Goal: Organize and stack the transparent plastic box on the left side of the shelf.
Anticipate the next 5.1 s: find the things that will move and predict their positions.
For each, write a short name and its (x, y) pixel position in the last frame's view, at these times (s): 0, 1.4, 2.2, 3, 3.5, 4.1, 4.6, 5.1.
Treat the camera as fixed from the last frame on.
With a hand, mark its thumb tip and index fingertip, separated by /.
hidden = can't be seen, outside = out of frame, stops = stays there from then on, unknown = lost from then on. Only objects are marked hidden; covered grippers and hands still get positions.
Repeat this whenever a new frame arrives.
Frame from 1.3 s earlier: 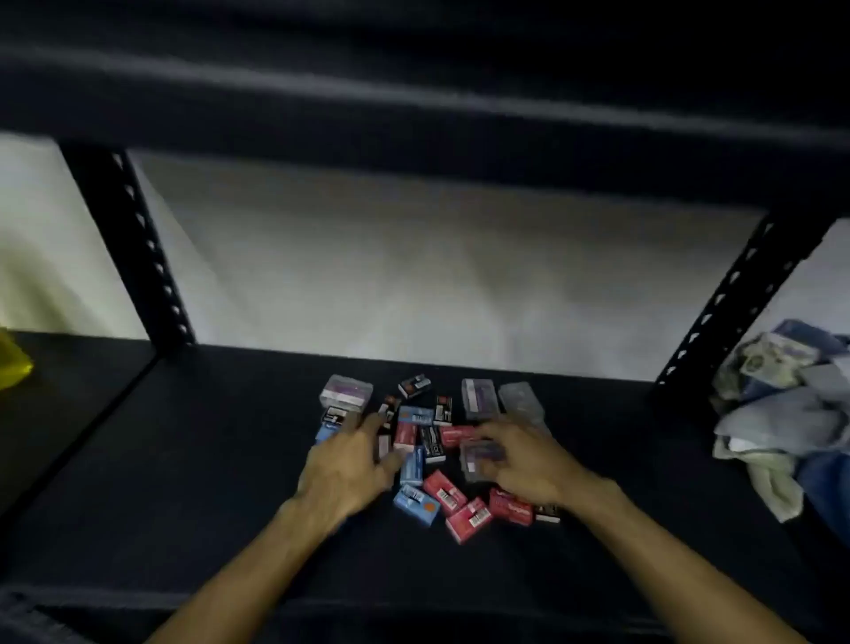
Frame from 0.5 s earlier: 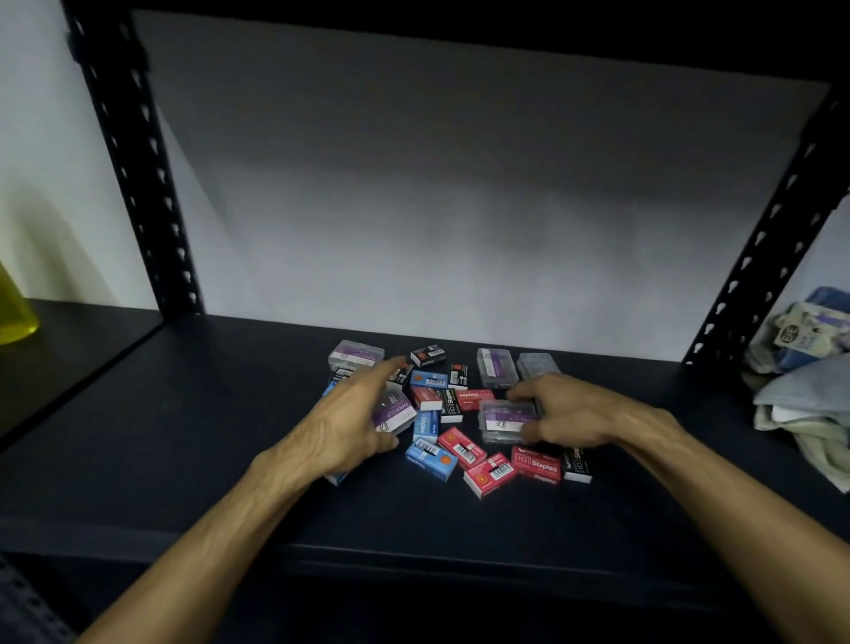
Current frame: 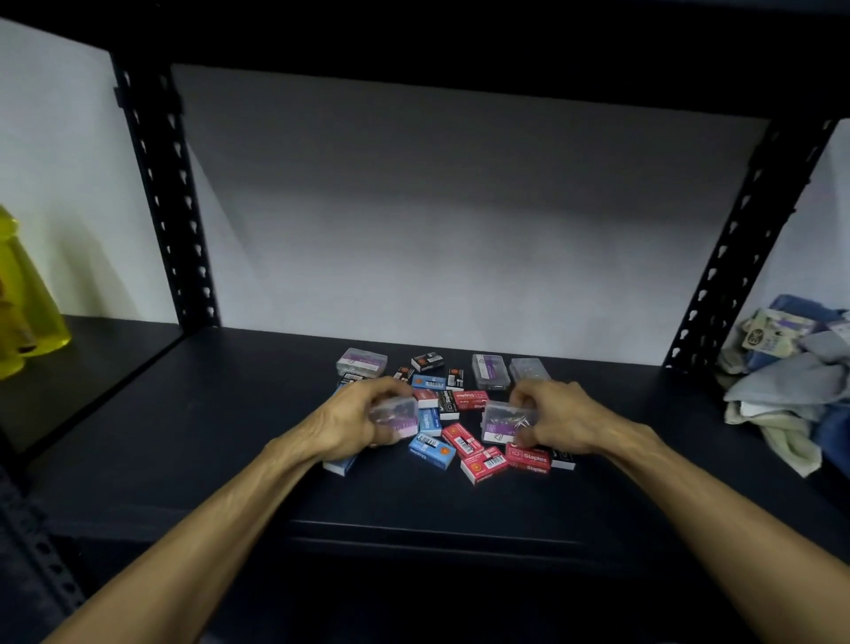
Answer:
clear plastic box with purple label: (394, 417) (246, 367) (235, 371) stops
clear plastic box with purple label: (507, 424) (310, 364) (303, 376) stops
clear plastic box with purple label: (361, 363) (361, 363) (361, 363) (361, 363) (377, 364) (382, 360) (430, 354) (411, 366)
left hand: (399, 437)/(414, 391) (237, 379)/(253, 360) (226, 377)/(249, 359) (354, 346)/(362, 329) (381, 374)/(383, 358) (386, 362)/(394, 348) (417, 365)/(421, 342) (401, 382)/(412, 360)
right hand: (510, 444)/(511, 415) (321, 368)/(315, 346) (310, 373)/(303, 347) (456, 332)/(455, 325) (472, 361)/(507, 376) (485, 377)/(504, 362) (488, 395)/(493, 358) (500, 374)/(495, 351)

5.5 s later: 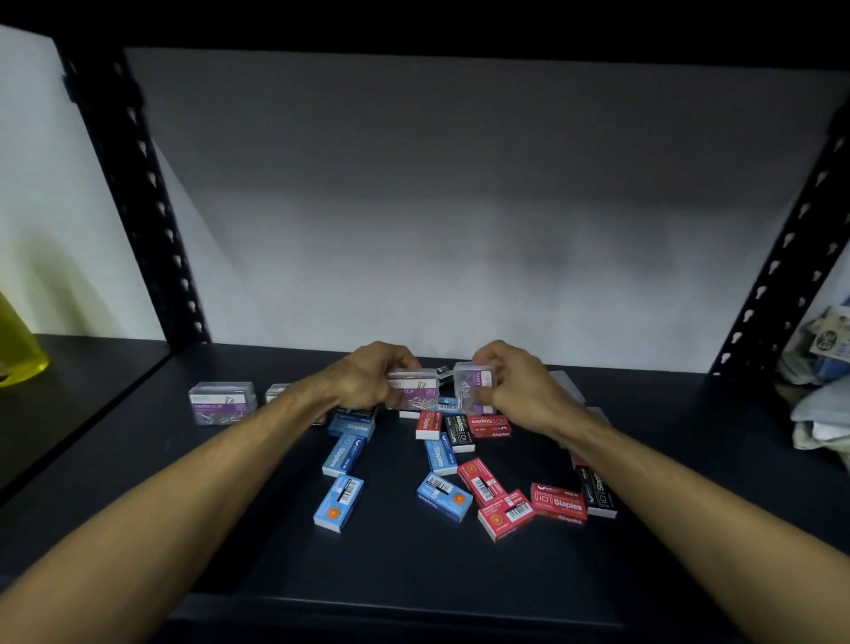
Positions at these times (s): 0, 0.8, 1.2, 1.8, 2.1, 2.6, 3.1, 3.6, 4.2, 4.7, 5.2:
clear plastic box with purple label: (413, 390) (277, 406) (200, 440) (197, 440) (197, 441) (198, 442) (203, 440) stops
clear plastic box with purple label: (474, 386) (357, 407) (287, 438) (279, 442) stops
clear plastic box with purple label: (566, 386) (566, 386) (566, 386) (566, 386) (566, 386) (566, 386) (566, 386) (566, 386) (561, 405) (547, 395) (547, 393)
clear plastic box with purple label: (598, 417) (598, 417) (598, 417) (598, 417) (598, 417) (598, 417) (590, 422) (582, 427) (610, 434) (621, 414) (619, 412)
left hand: (405, 405)/(417, 377) (264, 419)/(284, 383) (180, 457)/(210, 420) (184, 454)/(208, 418) (180, 457)/(208, 421) (190, 439)/(212, 404) (381, 376)/(385, 357) (530, 397)/(548, 363) (567, 424)/(563, 390) (551, 365)/(542, 392) (552, 406)/(550, 383)
right hand: (468, 395)/(471, 360) (362, 415)/(348, 382) (290, 442)/(283, 408) (276, 451)/(269, 407) (276, 447)/(268, 404) (277, 441)/(274, 396) (429, 399)/(429, 376) (596, 428)/(570, 406) (607, 449)/(600, 421) (631, 388)/(619, 411) (616, 424)/(615, 391)

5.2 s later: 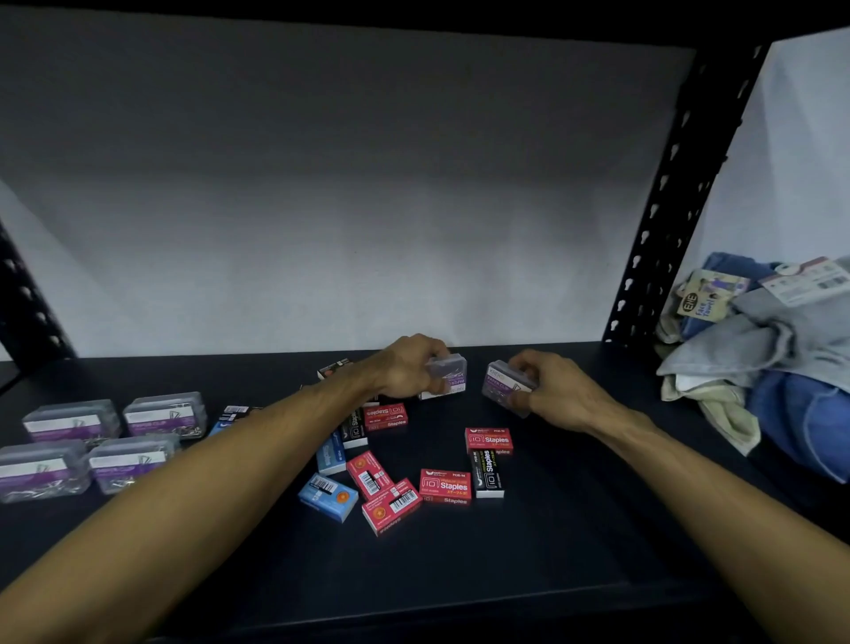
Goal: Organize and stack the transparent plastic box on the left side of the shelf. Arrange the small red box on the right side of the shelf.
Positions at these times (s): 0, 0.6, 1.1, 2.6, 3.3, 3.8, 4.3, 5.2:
clear plastic box with purple label: (445, 376) (437, 374) (409, 381) (1, 525) (4, 524) outside stops
clear plastic box with purple label: (509, 388) (508, 389) (501, 383) (76, 531) (81, 528) (85, 514) stops
small red staples box: (385, 417) (385, 417) (385, 417) (385, 417) (385, 417) (385, 417) (385, 417) (413, 415)
left hand: (449, 388)/(449, 365) (434, 381)/(438, 354) (407, 388)/(420, 368) outside/(22, 507) outside/(38, 482) (139, 409)/(154, 392) (358, 400)/(368, 391) (416, 432)/(425, 404)
right hand: (507, 399)/(508, 366) (514, 399)/(511, 366) (515, 398)/(506, 370) (103, 538)/(110, 486) (103, 534)/(112, 475) (226, 435)/(242, 406) (461, 394)/(450, 380) (488, 440)/(493, 424)

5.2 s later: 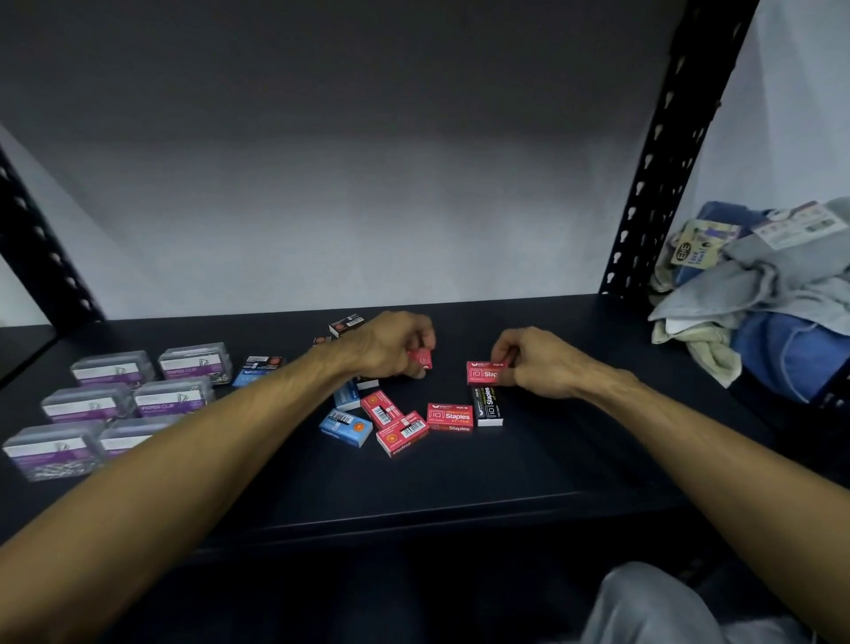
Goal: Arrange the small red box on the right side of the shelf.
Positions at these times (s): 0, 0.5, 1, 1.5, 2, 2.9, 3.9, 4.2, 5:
small red staples box: (420, 359) (415, 364) (426, 362) (426, 361) (470, 343) (547, 349) stops
small red staples box: (486, 372) (487, 371) (488, 370) (490, 370) (547, 350) (590, 347) stops
small red staples box: (402, 433) (402, 433) (402, 433) (402, 433) (402, 433) (402, 433) (406, 431) (408, 414) (401, 410)
left hand: (423, 375)/(430, 350) (389, 372)/(417, 347) (426, 371)/(434, 362) (423, 367)/(438, 345) (466, 351)/(478, 338) (550, 349)/(541, 326) (410, 457)/(395, 410) (394, 419)/(396, 411) (389, 414)/(400, 401)
right hand: (488, 379)/(492, 365) (494, 379)/(489, 364) (490, 377)/(485, 366) (496, 377)/(490, 367) (553, 357)/(545, 348) (596, 352)/(589, 324) (441, 422)/(441, 399) (450, 425)/(453, 412) (460, 415)/(449, 401)

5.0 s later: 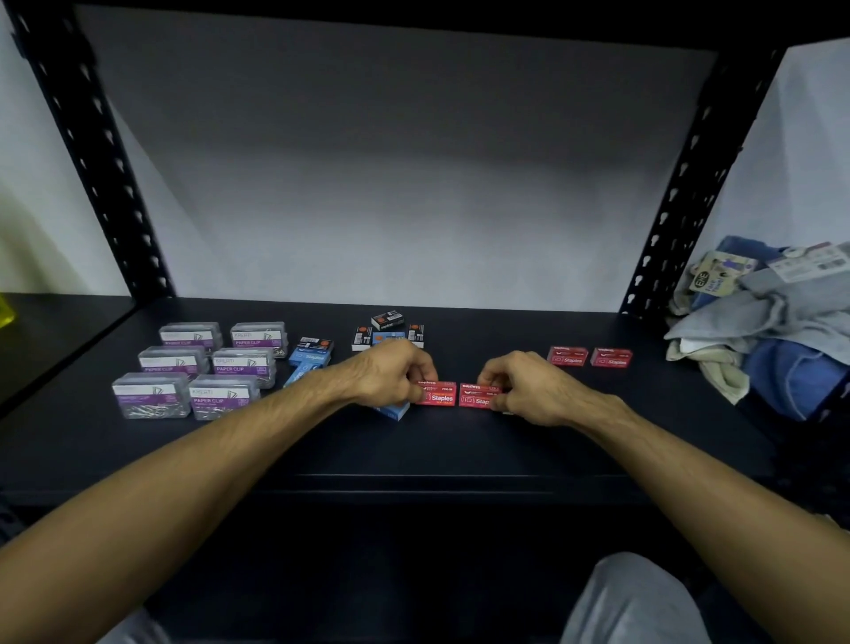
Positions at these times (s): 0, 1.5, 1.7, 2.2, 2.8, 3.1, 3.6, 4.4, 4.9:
small red staples box: (436, 393) (571, 374) stops
small red staples box: (478, 396) (626, 379) stops
small red staples box: (425, 381) (425, 381) (425, 381) (425, 381) (425, 381) (418, 371) (437, 370) (445, 383) (447, 378)
small red staples box: (373, 352) (373, 352) (373, 352) (373, 352) (373, 352) (375, 348) (380, 352) (379, 368) (376, 361)
left hand: (426, 395)/(435, 386) (565, 377)/(568, 365) (568, 377)/(570, 362) (498, 334)/(493, 323) (361, 330)/(364, 329) (380, 359)/(377, 347) (371, 347)/(383, 346) (375, 359)/(385, 353) (375, 364)/(384, 355)
right hand: (488, 401)/(478, 389) (636, 384)/(626, 378) (635, 386)/(624, 371) (580, 355)/(575, 336) (436, 363)/(436, 354) (407, 378)/(436, 371) (441, 385)/(437, 366) (456, 391)/(442, 367) (458, 393)/(454, 371)

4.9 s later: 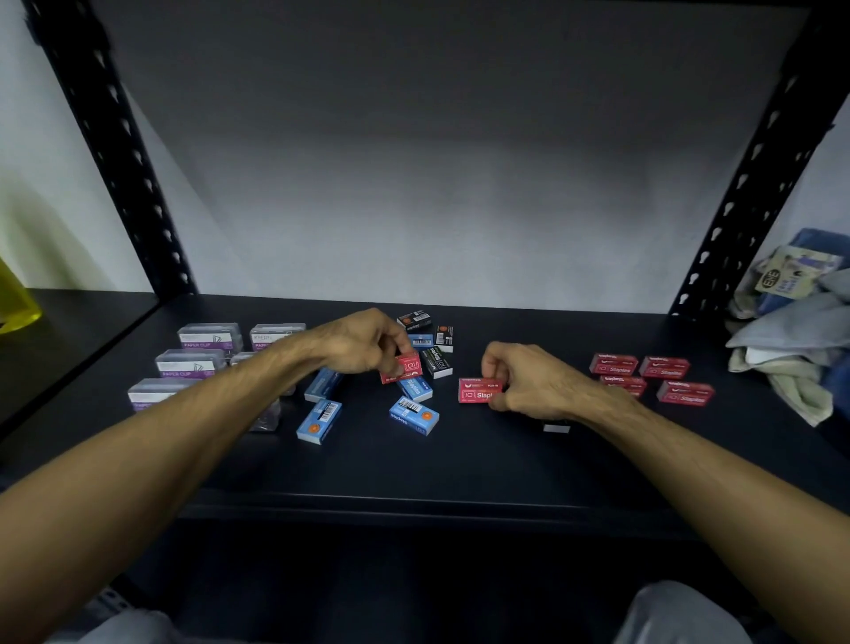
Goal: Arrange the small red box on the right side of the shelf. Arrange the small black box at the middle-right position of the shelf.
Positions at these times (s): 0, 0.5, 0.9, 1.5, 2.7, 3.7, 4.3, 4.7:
small red staples box: (479, 390) (481, 392) (481, 393) (481, 393) (726, 415) stops
small red staples box: (401, 368) (417, 364) (415, 359) (415, 370) (639, 407) (645, 416) (639, 416) hidden
left hand: (401, 371)/(410, 361) (413, 367)/(427, 356) (406, 365)/(427, 345) (403, 378)/(416, 356) (616, 404)/(630, 401) (649, 404)/(633, 385) (463, 337)/(459, 334) (433, 367)/(447, 353)
right hand: (491, 405)/(487, 381) (485, 397)/(483, 388) (486, 397)/(485, 390) (489, 399)/(479, 383) (738, 414)/(717, 403) (712, 410)/(707, 387) (591, 360)/(589, 349) (532, 391)/(556, 390)

